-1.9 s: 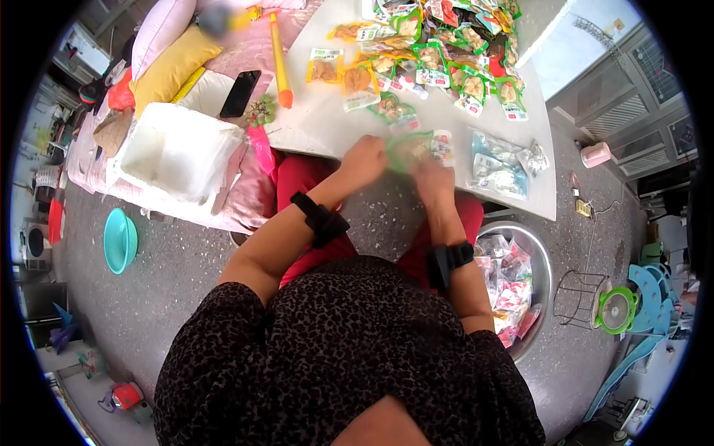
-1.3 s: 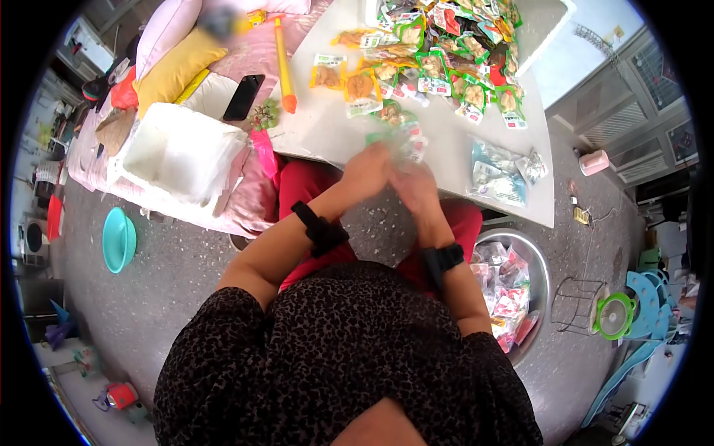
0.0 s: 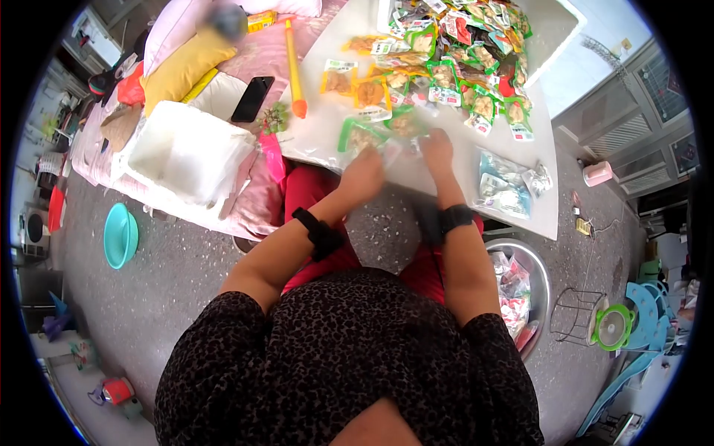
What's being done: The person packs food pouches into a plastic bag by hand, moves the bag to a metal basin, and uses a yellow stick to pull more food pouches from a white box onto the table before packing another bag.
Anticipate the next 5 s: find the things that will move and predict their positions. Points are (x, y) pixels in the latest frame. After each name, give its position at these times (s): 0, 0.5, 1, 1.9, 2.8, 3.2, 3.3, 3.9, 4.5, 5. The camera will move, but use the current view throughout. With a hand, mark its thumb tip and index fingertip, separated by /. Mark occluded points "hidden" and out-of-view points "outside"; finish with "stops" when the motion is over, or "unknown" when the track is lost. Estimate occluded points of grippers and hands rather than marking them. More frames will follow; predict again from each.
green food pouch: (361, 138) (363, 139) (359, 132) (358, 129) (357, 124) (356, 126) (357, 127) (358, 133) stops
green food pouch: (408, 127) (416, 172) (372, 152) (352, 149) (345, 141) (344, 145) (346, 146) (346, 152) stops
green food pouch: (482, 110) (482, 110) (482, 110) (482, 110) (482, 104) (470, 120) (461, 136) (415, 219) (426, 193) (410, 178)
left hand: (379, 168)/(378, 162) (383, 162)/(382, 162) (384, 177)/(389, 165) (383, 174)/(384, 165) (376, 171)/(376, 168) (378, 179)/(377, 171) (386, 184)/(383, 170) (407, 224)/(410, 209) (384, 184)/(377, 174) (381, 176)/(380, 171)
right hand: (421, 140)/(428, 136) (433, 179)/(439, 175) (397, 168)/(396, 164) (382, 161)/(378, 157) (479, 115)/(490, 119) (479, 122)/(478, 118) (473, 138)/(471, 133) (442, 202)/(435, 192) (444, 193)/(441, 186) (426, 179)/(422, 170)

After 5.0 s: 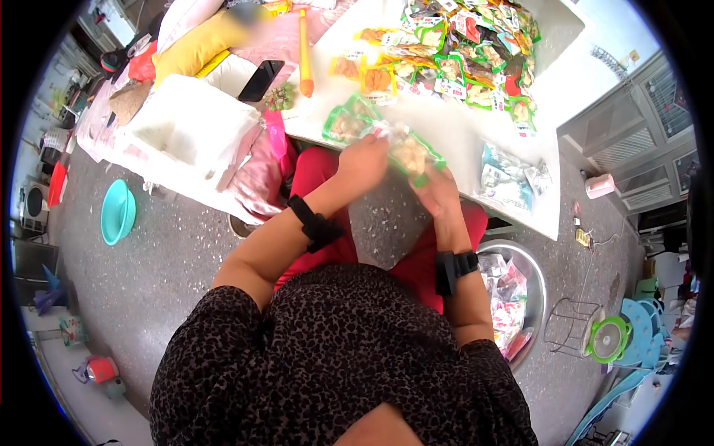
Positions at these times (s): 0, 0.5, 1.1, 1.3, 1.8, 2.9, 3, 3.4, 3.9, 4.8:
green food pouch: (411, 154) (392, 142) (362, 125) (367, 122) (374, 117) hidden hidden hidden hidden hidden
clear plastic bag: (357, 126) (357, 124) (356, 128) (360, 127) (368, 124) (453, 198) (464, 214) (546, 283) (511, 313) (496, 270)
left hand: (382, 153)/(381, 149) (388, 157)/(389, 151) (393, 156)/(392, 151) (394, 156)/(393, 154) (399, 170)/(403, 159) (422, 152)/(430, 153) (429, 165)/(436, 165) (397, 189)/(400, 186) (368, 202)/(368, 202) (360, 197)/(362, 197)
right hand: (428, 162)/(423, 152) (403, 151)/(401, 150) (394, 153)/(393, 148) (401, 147)/(398, 141) (403, 142)/(399, 138) (447, 196)/(453, 184) (453, 207)/(458, 200) (534, 284)/(533, 280) (517, 315)/(516, 316) (493, 253)/(493, 249)

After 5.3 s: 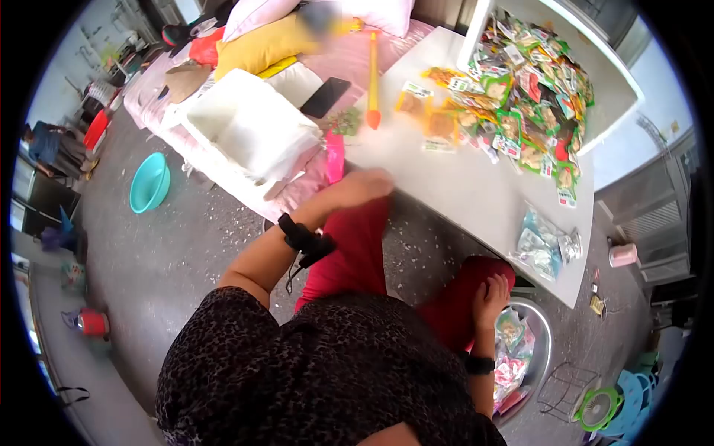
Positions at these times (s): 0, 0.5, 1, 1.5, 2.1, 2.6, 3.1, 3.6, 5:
clear plastic bag: hidden hidden (250, 122) (405, 184) (452, 218) (430, 186) (418, 170) (415, 165) (430, 170)
orange food pouch: (442, 129) (442, 129) (442, 129) (442, 129) (442, 129) (442, 129) (442, 129) (442, 129) (491, 223)
left hand: (386, 189)/(389, 186) (270, 140)/(265, 135) (259, 134)/(258, 135) (403, 180)/(412, 179) (428, 179)/(428, 183) (446, 202)/(442, 189) (437, 185)/(436, 182) (440, 199)/(443, 183) (461, 200)/(457, 197)
right hand: (485, 285)/(490, 279) (487, 284)/(491, 278) (486, 283)/(490, 278) (481, 263)/(487, 253) (497, 237)/(493, 232) (462, 190)/(462, 192) (455, 188)/(455, 183) (456, 153)/(456, 159) (517, 219)/(514, 214)

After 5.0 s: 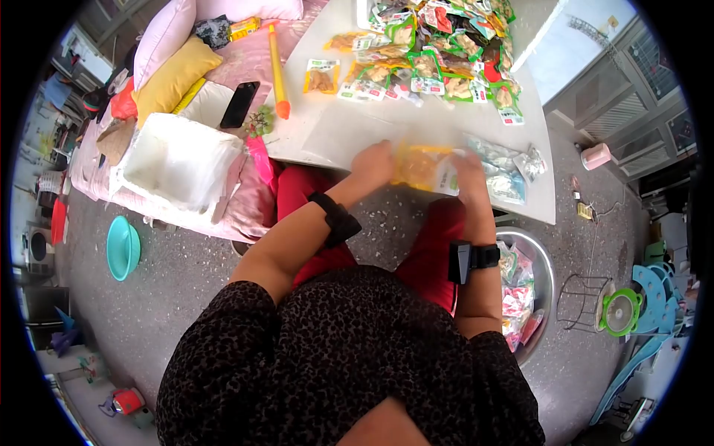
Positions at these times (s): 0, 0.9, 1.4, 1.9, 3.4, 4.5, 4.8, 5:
clear plastic bag: (349, 137) (356, 136) (360, 136) stops
orange food pouch: (426, 168) (423, 161) (419, 157) (406, 160) (373, 126) stops
orange food pouch: (321, 77) (321, 77) (321, 77) (321, 77) (320, 75) (444, 163) (438, 168) (433, 164)
left hand: (390, 155)/(386, 153) (396, 159)/(394, 156) (394, 157)/(393, 154) (395, 158)/(399, 153) (321, 87)/(323, 77) (396, 170)/(387, 159) (392, 164)/(388, 162) (389, 158)/(387, 158)
right hand: (454, 154)/(449, 151) (440, 161)/(439, 152) (432, 160)/(431, 153) (424, 158)/(424, 150) (429, 149)/(429, 144) (461, 173)/(462, 163) (453, 177)/(453, 167) (451, 174)/(452, 165)

